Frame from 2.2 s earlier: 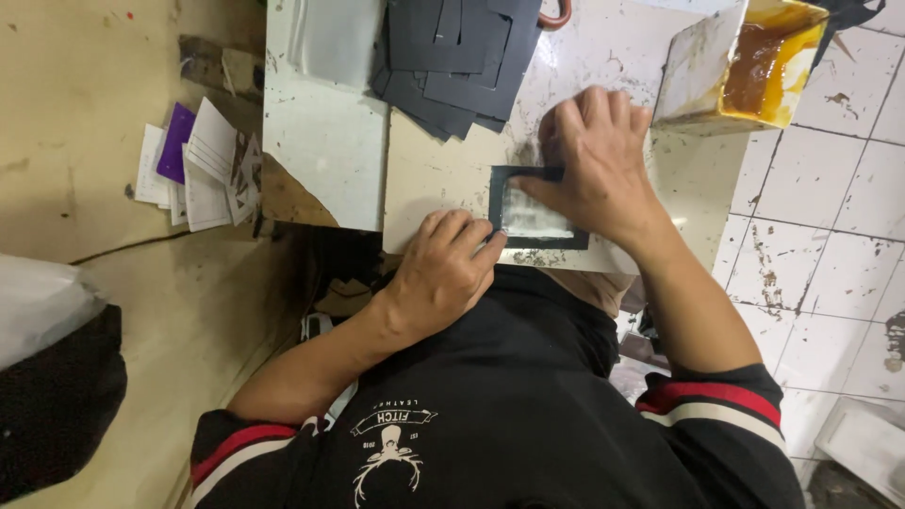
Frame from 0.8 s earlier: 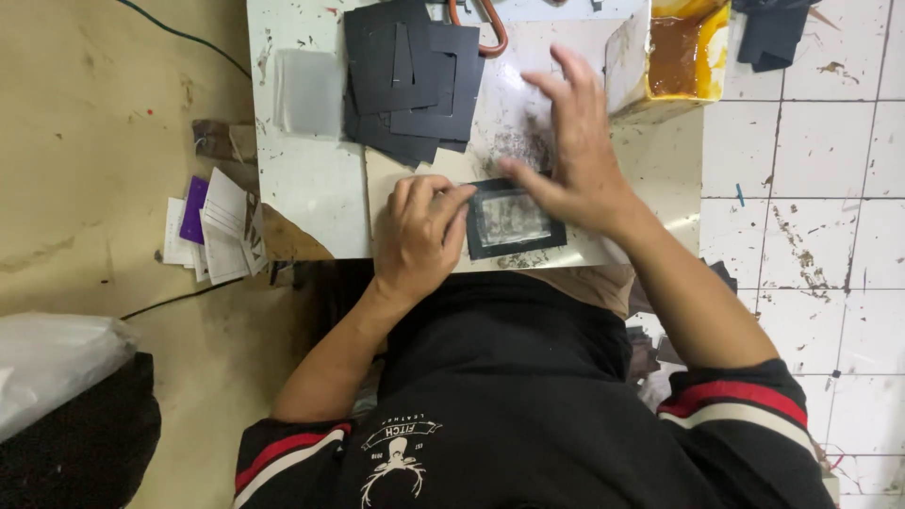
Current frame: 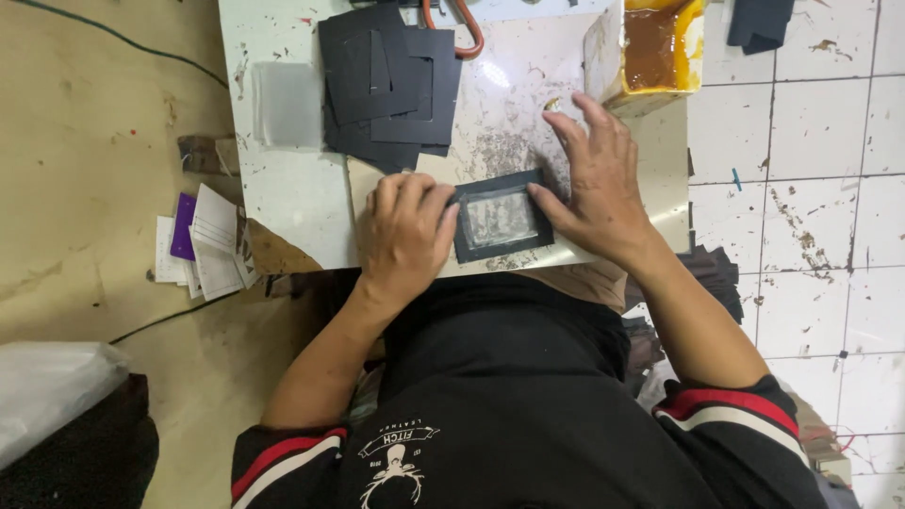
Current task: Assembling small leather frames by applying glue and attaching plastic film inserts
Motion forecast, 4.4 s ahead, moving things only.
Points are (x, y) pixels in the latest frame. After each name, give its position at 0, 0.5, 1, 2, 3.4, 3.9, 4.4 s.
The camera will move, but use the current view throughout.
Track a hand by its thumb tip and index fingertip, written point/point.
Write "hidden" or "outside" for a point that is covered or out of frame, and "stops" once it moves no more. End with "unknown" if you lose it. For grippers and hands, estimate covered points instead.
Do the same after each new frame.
black leather frame with clear window: (501, 216) (499, 222) (520, 238) (787, 256) hidden hidden hidden
small white glue brush: (556, 109) (556, 109) (556, 109) (556, 109) (556, 109) (570, 127) (578, 123)
left hand: (457, 209)/(449, 189) (452, 204)/(448, 194) (510, 229)/(515, 230) (625, 207)/(626, 205) (617, 220)/(642, 187) (536, 239)/(534, 175) (349, 36)/(324, 11)
right hand: (533, 188)/(548, 114) (504, 202)/(516, 144) (508, 245)/(514, 186) (811, 259)/(816, 258) (705, 316)/(650, 204) (566, 149)/(572, 121) (583, 152)/(598, 141)

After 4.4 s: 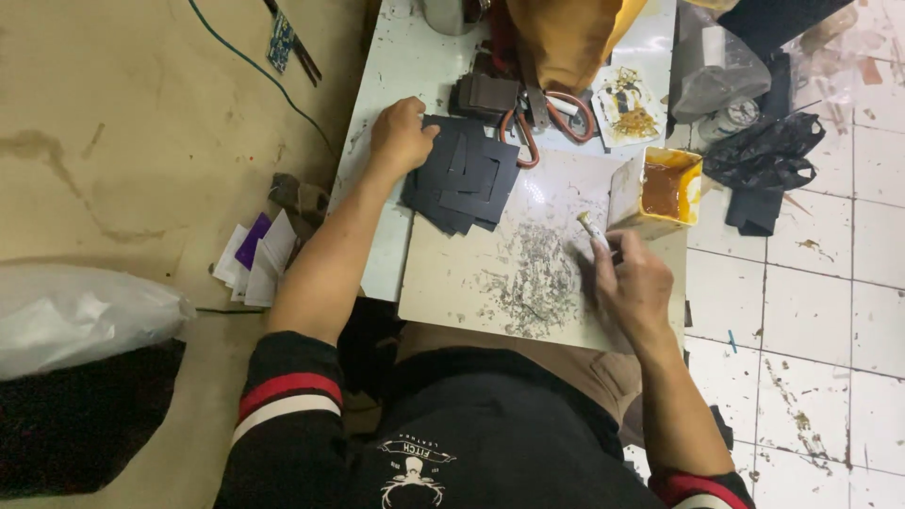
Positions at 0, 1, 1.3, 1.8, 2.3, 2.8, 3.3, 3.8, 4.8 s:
black leather frame: (478, 178) (525, 265) (525, 265) (528, 273) (534, 275) (533, 276) (537, 277) (533, 288) (530, 282)
small white glue brush: (593, 230) (674, 182) (673, 181) (689, 188) (575, 248) (537, 243) (532, 280) (564, 281) (518, 285)
left hand: (433, 130)/(421, 111) (506, 314)/(517, 290) (499, 274)/(493, 232) (503, 260)/(510, 214) (501, 252)/(512, 225) (498, 253)/(510, 228) (497, 252)/(510, 228) (506, 246)/(545, 234) (486, 274)/(480, 263)
right hand: (595, 244)/(607, 240) (679, 175)/(680, 167) (678, 173)/(683, 163) (696, 171)/(692, 170) (554, 238)/(556, 224) (534, 227)/(538, 222) (522, 266)/(524, 254) (554, 265)/(558, 261) (508, 270)/(507, 264)

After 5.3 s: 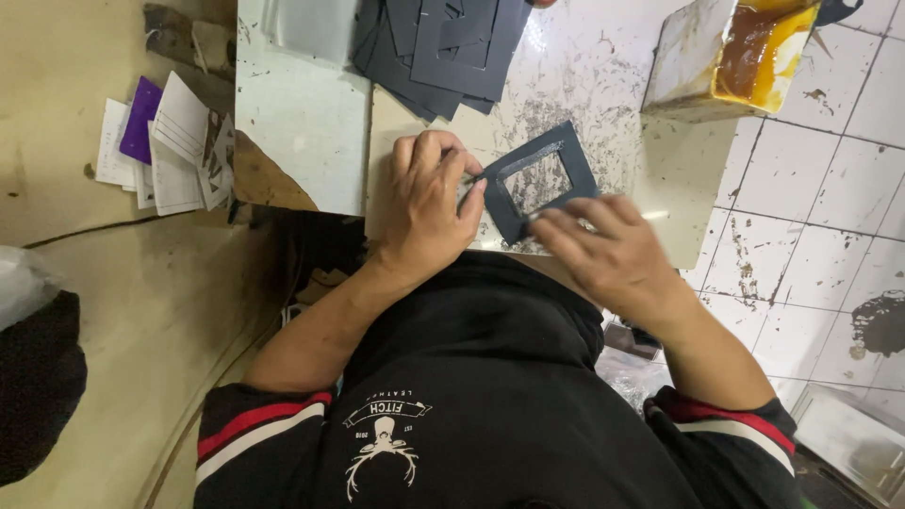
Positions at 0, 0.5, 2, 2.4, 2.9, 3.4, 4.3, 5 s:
black leather frame: (539, 182) (602, 248) (531, 176) (534, 173) (538, 177) (542, 192) (530, 177) (538, 177)
small white glue brush: (549, 223) (792, 51) (533, 127) (528, 169) (565, 212) (713, 232) (525, 150) (655, 110)
left hand: (479, 186)/(472, 177) (560, 224)/(595, 211) (497, 125)/(503, 116) (498, 122)/(504, 110) (491, 126)/(513, 133) (590, 131)/(607, 173) (487, 153)/(494, 137) (488, 153)/(502, 129)
right hand: (547, 232)/(539, 227) (805, 45)/(805, 33) (538, 122)/(543, 113) (534, 165)/(535, 156) (567, 220)/(568, 202) (738, 244)/(748, 212) (528, 147)/(529, 138) (669, 121)/(684, 116)

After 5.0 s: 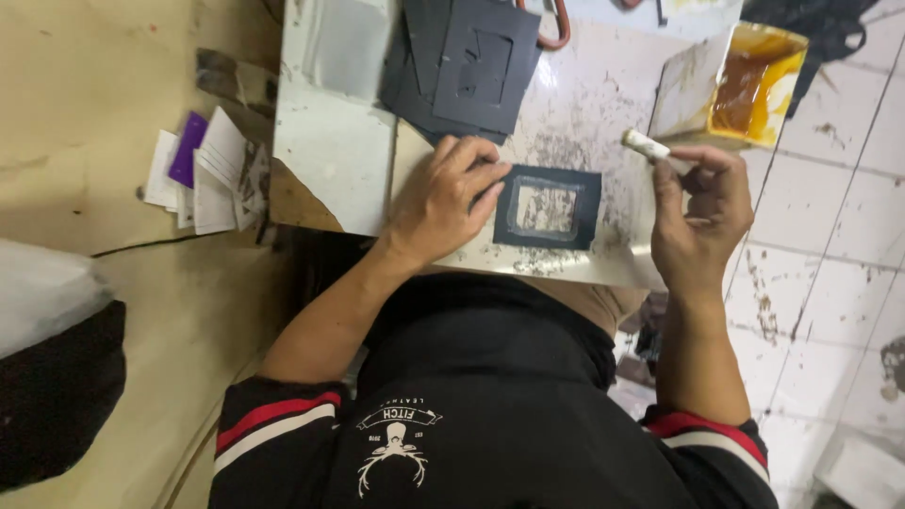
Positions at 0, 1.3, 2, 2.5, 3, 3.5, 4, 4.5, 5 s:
small white glue brush: (652, 148) (626, 145) (618, 143) stops
clear plastic film sheet: hidden (324, 48) (531, 279) (565, 239) (548, 215) (544, 209) stops
left hand: (499, 185)/(511, 164) (312, 50)/(305, 54) (531, 242)/(538, 249) (536, 232)/(533, 242) (515, 223)/(504, 239) (514, 223)/(497, 239) (513, 219)/(493, 237) (513, 223)/(487, 237) (506, 215)/(515, 191)
right hand: (665, 159)/(679, 154) (633, 167)/(649, 175) (563, 285)/(541, 265) (591, 247)/(590, 263) (575, 229)/(581, 243) (572, 217)/(585, 237) (569, 216)/(580, 236) (566, 223)/(582, 240) (555, 189)/(592, 169)

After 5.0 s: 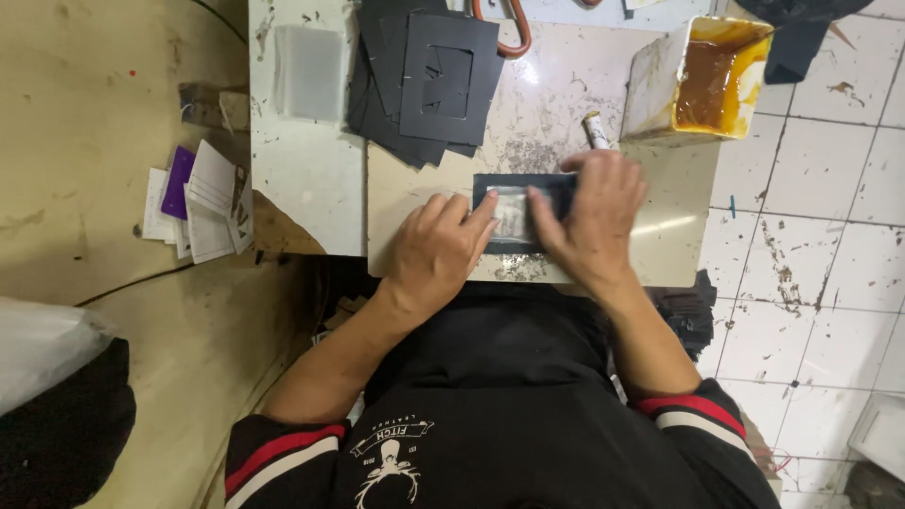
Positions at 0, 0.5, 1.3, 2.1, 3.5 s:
clear plastic film sheet: (519, 215) (533, 210) (526, 213) (525, 219) (543, 218)
left hand: (487, 223)/(492, 199) (530, 227)/(530, 200) (518, 265)/(519, 244) (493, 266)/(493, 243) (511, 221)/(504, 167)
right hand: (534, 193)/(568, 171) (559, 227)/(596, 204) (537, 237)/(570, 212) (505, 177)/(535, 141) (575, 239)/(592, 194)

